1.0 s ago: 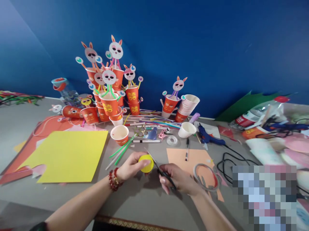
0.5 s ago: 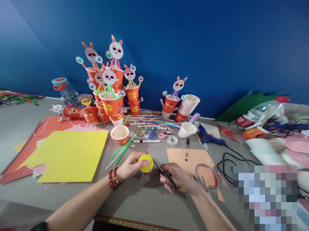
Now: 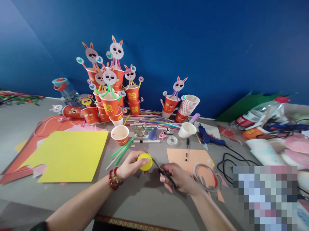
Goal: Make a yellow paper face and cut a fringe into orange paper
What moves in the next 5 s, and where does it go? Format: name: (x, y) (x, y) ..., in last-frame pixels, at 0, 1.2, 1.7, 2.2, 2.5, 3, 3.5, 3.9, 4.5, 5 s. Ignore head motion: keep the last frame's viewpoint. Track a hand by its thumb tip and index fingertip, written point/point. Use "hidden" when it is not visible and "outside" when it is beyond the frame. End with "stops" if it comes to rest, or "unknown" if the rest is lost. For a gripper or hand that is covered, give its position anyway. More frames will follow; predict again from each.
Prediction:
left hand: (150, 159)/(148, 166) (150, 160)/(149, 167) (150, 160)/(148, 165) (149, 158)/(148, 164) (149, 157)/(149, 162) (149, 156)/(149, 159) (149, 158)/(150, 161) stops
right hand: (158, 177)/(166, 181) (158, 178)/(166, 182) (156, 178)/(167, 182) (158, 175)/(163, 180) (157, 176)/(158, 181) (155, 178)/(155, 182) (156, 178)/(151, 180) stops

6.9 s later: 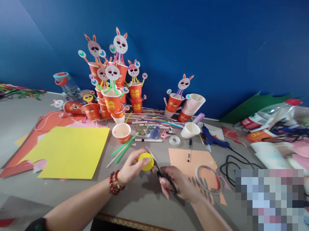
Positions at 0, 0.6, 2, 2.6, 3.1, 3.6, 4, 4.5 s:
black-handled scissors: (159, 169) (160, 170) (159, 169) (160, 170) (160, 170) (163, 165) (167, 163) (159, 168)
left hand: (151, 158)/(153, 162) (151, 156)/(153, 160) (153, 159)/(153, 164) (152, 159)/(153, 163) (152, 160)/(154, 164) (151, 158)/(153, 163) (155, 160)/(152, 159) (151, 157)/(147, 158)
right hand: (160, 179)/(160, 186) (160, 178)/(164, 186) (159, 181)/(153, 181) (161, 181)/(157, 184) (160, 180)/(163, 186) (162, 174)/(164, 180) (158, 175)/(161, 173) (159, 178)/(161, 183)

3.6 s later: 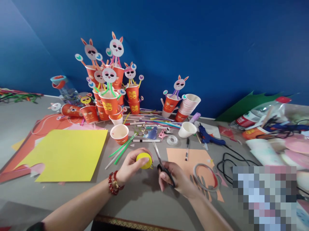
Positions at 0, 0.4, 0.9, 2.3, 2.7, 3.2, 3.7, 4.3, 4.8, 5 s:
left hand: (149, 158)/(150, 163) (152, 159)/(150, 159) (148, 157)/(145, 158) stops
right hand: (159, 173)/(161, 179) (155, 174)/(158, 173) (157, 177)/(159, 182) (157, 180)/(161, 184) stops

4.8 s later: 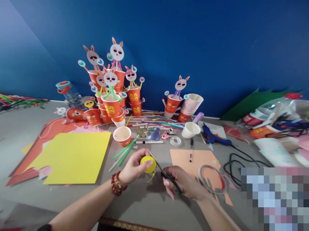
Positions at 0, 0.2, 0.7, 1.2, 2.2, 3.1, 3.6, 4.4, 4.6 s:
black-handled scissors: (163, 171) (163, 172) (163, 172) (166, 167) (162, 170) (161, 172) (161, 172) (163, 171) (166, 165)
right hand: (162, 181)/(168, 186) (163, 182)/(167, 186) (161, 182)/(166, 185) (161, 172)/(168, 179) (160, 177)/(163, 185) (159, 180)/(162, 187) (160, 180)/(162, 188) (161, 179)/(165, 188) (161, 175)/(164, 177)

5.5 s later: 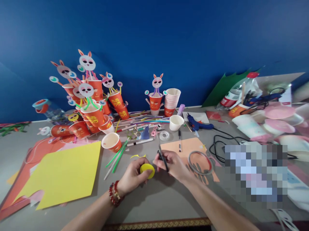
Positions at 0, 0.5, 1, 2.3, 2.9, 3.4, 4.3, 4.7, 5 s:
yellow paper circle: (147, 171) (150, 176) (145, 165) (145, 166) (148, 166) (147, 161) (146, 157) stops
black-handled scissors: (162, 156) (170, 145) (162, 157) (175, 166) (176, 170) stops
pink paper scrap: hidden hidden hidden hidden hidden hidden hidden (163, 138) (169, 147)
left hand: (153, 170)/(149, 171) (154, 171)/(156, 174) (147, 159)/(148, 162) (147, 164)/(147, 161) (146, 161)/(146, 163) (152, 187)/(155, 169) (149, 177)/(153, 171) (145, 173)/(153, 172) (148, 172)/(152, 170)
right hand: (153, 162)/(156, 164) (162, 146)/(160, 148) (152, 160)/(154, 163) (179, 169)/(180, 171) (154, 162)/(155, 165) (153, 160)/(154, 163) (156, 135)/(151, 133) (166, 139)/(167, 139) (172, 148)/(172, 140)

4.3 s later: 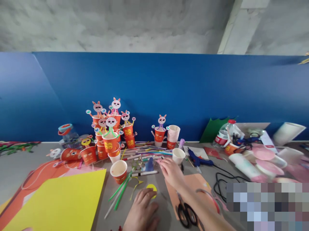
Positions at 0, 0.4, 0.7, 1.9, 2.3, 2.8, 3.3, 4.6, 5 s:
pink paper scrap: hidden (169, 169) (174, 178) (163, 206) (163, 208) (162, 203) (157, 200) (156, 206) (154, 200)
small pink cutout with dark markings: (158, 164) (158, 164) (158, 164) (158, 164) (158, 164) (158, 164) hidden (165, 205) (164, 199)
left hand: (154, 217)/(159, 209) (152, 209)/(160, 208) (155, 206)/(160, 205) (163, 203)/(159, 213) (162, 204)/(159, 215) (161, 202)/(157, 211) (156, 197)/(155, 190) (157, 220)/(165, 220) (155, 210)/(160, 211)
right hand: (161, 165)/(156, 163) (172, 170)/(172, 171) (177, 179)/(177, 171) (167, 205)/(165, 207) (160, 169)/(156, 167) (162, 162)/(160, 163) (159, 161)/(160, 165) (167, 209)/(162, 201) (168, 211)/(166, 210)

